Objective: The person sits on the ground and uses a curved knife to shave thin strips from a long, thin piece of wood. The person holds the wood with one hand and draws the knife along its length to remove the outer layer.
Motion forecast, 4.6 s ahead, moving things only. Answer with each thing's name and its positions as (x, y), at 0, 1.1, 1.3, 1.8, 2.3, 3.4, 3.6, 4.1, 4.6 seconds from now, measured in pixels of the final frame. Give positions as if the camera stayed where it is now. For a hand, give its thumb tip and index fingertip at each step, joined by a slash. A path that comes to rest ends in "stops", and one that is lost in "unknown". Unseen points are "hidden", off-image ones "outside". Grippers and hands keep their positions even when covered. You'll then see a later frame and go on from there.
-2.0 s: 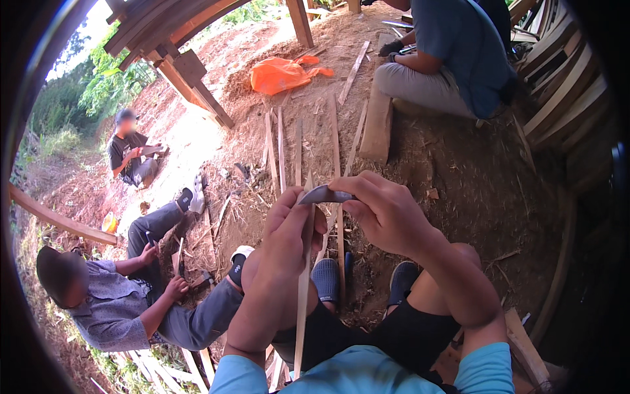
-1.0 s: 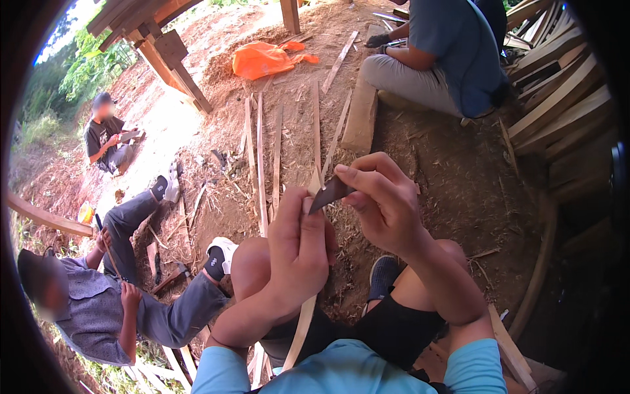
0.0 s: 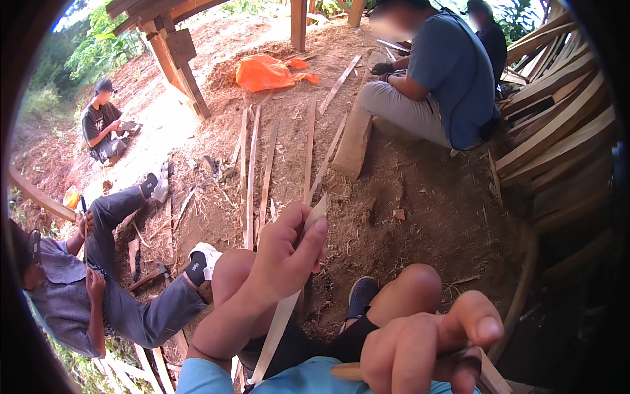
thin pointed wooden strip: (289, 298) (279, 285) (278, 286) (277, 302) (277, 348) (297, 309) (288, 298) (281, 294) (294, 301)
curved carving knife: (433, 362) (330, 215) (326, 219) (326, 221) (399, 153) (362, 173) (385, 184) (321, 229) (331, 196)
left hand: (322, 222)/(323, 230) (296, 207)/(310, 215) (291, 210)/(307, 219) (296, 219)/(307, 223) (340, 273)/(345, 274) (312, 238)/(326, 259) (304, 220)/(316, 238) (289, 212)/(304, 229) (302, 228)/(316, 246)
right hand: (485, 392)/(497, 324) (336, 227)/(325, 202) (330, 232)/(320, 209) (336, 234)/(324, 214) (395, 162)/(397, 145) (362, 186)/(363, 166) (384, 192)/(385, 171) (331, 236)/(324, 217) (349, 198)/(348, 181)

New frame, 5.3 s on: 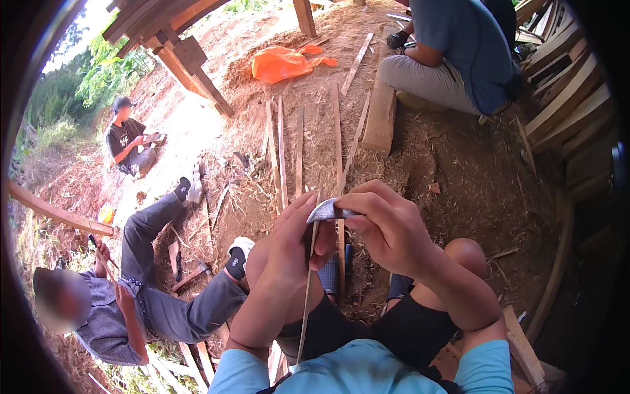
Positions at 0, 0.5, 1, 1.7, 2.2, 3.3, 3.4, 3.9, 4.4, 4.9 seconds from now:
thin pointed wooden strip: (309, 276) (321, 280) (315, 280) (304, 275) (304, 266) (305, 287) (305, 286) (306, 285) (308, 284) (303, 279)
curved carving knife: (345, 210) (345, 200) (353, 206) (360, 196) (354, 190) (355, 191) (355, 190) (356, 190) (360, 188) (348, 203)
left hand: (304, 195)/(333, 209) (310, 201)/(329, 216) (312, 199)/(330, 213) (307, 197)/(323, 209) (302, 197)/(320, 208) (324, 211)/(325, 184) (325, 212)/(327, 183) (328, 217)/(328, 179) (331, 218)/(331, 178) (312, 205)/(321, 190)
right hand: (351, 220)/(343, 204) (356, 206)/(350, 196) (362, 210)/(359, 198) (362, 200)/(360, 183) (357, 200)/(353, 181) (360, 201)/(358, 183) (360, 201)/(358, 183) (361, 201)/(357, 181) (363, 197)/(361, 179) (356, 211)/(350, 193)

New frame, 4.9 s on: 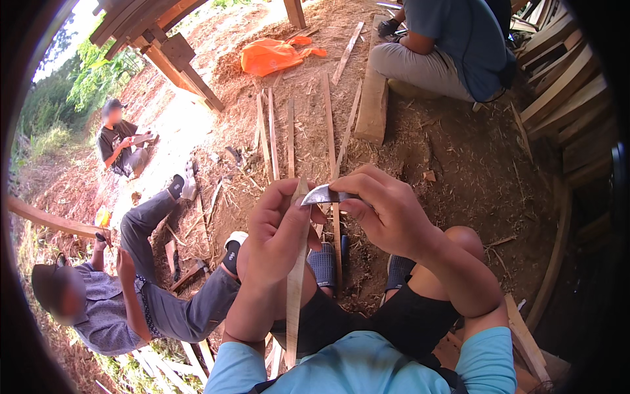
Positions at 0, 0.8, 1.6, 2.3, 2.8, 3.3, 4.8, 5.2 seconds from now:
thin pointed wooden strip: (295, 276) (295, 272) (299, 281) (299, 282) (306, 290) (300, 279) (311, 278) (321, 296)
curved carving knife: (339, 195) (342, 190) (346, 198) (356, 194) (355, 195) (361, 198) (357, 171) (412, 164)
left hand: (301, 200)/(310, 183) (293, 202)/(312, 199) (302, 209)/(322, 212) (302, 199)/(321, 205) (313, 206)/(328, 216) (300, 195)/(324, 200) (302, 183)/(323, 204) (337, 213)/(352, 236)
right hand: (347, 203)/(340, 186) (349, 200)/(345, 185) (355, 206)/(349, 192) (367, 200)/(364, 186) (368, 200)/(362, 182) (372, 199)/(357, 171) (350, 179)/(354, 159) (397, 138)/(401, 125)

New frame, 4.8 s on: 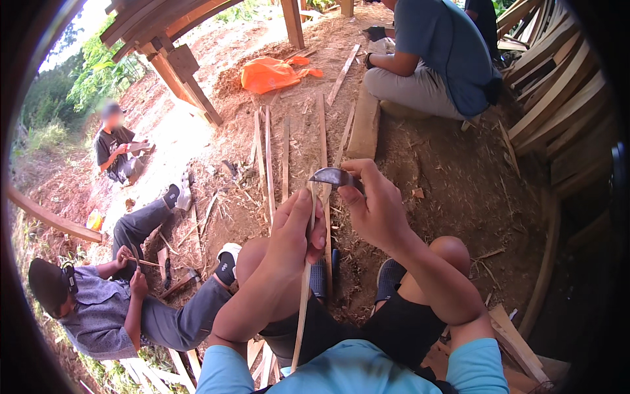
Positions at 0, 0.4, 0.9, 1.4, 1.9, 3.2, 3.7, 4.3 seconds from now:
thin pointed wooden strip: (306, 276) (315, 292) (289, 285) (292, 274) (289, 287) (286, 261) (303, 272) (294, 275)
curved carving knife: (349, 179) (399, 174) (338, 214) (334, 205) (331, 203) (336, 193) (341, 191) (337, 199)
left hand: (300, 188)/(318, 208) (331, 215)/(344, 237) (284, 206)/(315, 236) (297, 210)/(309, 214) (302, 215)/(311, 216) (291, 198)/(310, 203) (306, 206)/(324, 216) (296, 203)/(315, 209)
right hand: (343, 186)/(347, 169) (386, 151)/(390, 139) (335, 221)/(333, 202) (335, 215)/(327, 191) (338, 215)/(325, 188) (341, 204)/(330, 178) (345, 202)/(335, 176) (341, 209)/(331, 185)

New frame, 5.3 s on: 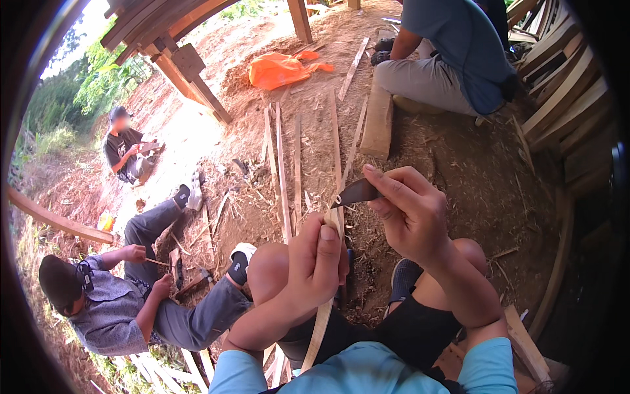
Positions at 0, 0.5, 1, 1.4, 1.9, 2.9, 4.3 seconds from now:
thin pointed wooden strip: (326, 303) (335, 337) (310, 298) (309, 289) (310, 290) (407, 291) (298, 281)
curved carving knife: (368, 189) (421, 127) (354, 217) (354, 196) (356, 185) (451, 146) (360, 205)
left hand: (326, 228)/(338, 238) (368, 260)/(371, 268) (311, 223)/(328, 235) (315, 216)/(329, 228) (321, 230)/(335, 238) (395, 288)/(385, 291) (286, 209)/(316, 226)
right hand: (372, 199)/(366, 169) (410, 150)/(412, 127) (362, 221)/(348, 196) (362, 204)/(350, 178) (364, 189)/(358, 161) (445, 112)/(437, 100) (362, 209)/(364, 195)

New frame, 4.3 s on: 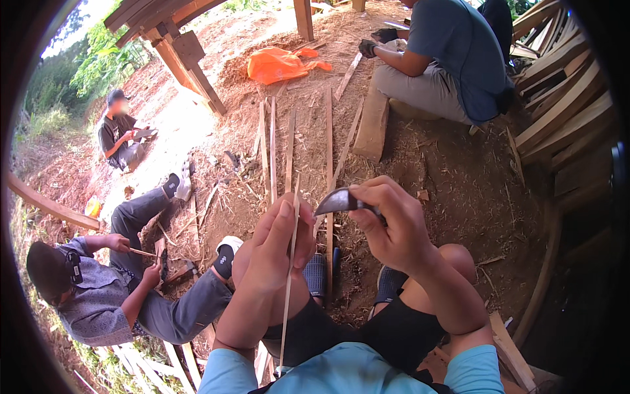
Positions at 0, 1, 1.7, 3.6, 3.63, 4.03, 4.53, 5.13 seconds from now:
thin pointed wooden strip: (289, 276) (301, 292) (305, 278) (301, 282) (303, 281) (300, 287) (307, 304) (312, 299)
curved carving knife: (355, 201) (364, 189) (349, 214) (337, 217) (339, 215) (355, 209) (353, 213) (359, 201)
left hand: (280, 201)/(309, 220) (320, 215)/(327, 230) (297, 210)/(314, 218) (298, 211)/(309, 216) (299, 210)/(310, 215) (305, 211)/(312, 215) (315, 219)/(323, 224) (327, 220)/(333, 222)
right hand: (357, 205)/(360, 191) (362, 195)/(363, 180) (350, 225)/(348, 208) (344, 228)/(339, 211) (345, 228)/(340, 210) (351, 221)/(350, 200) (358, 221)/(352, 206) (366, 210)/(365, 192)

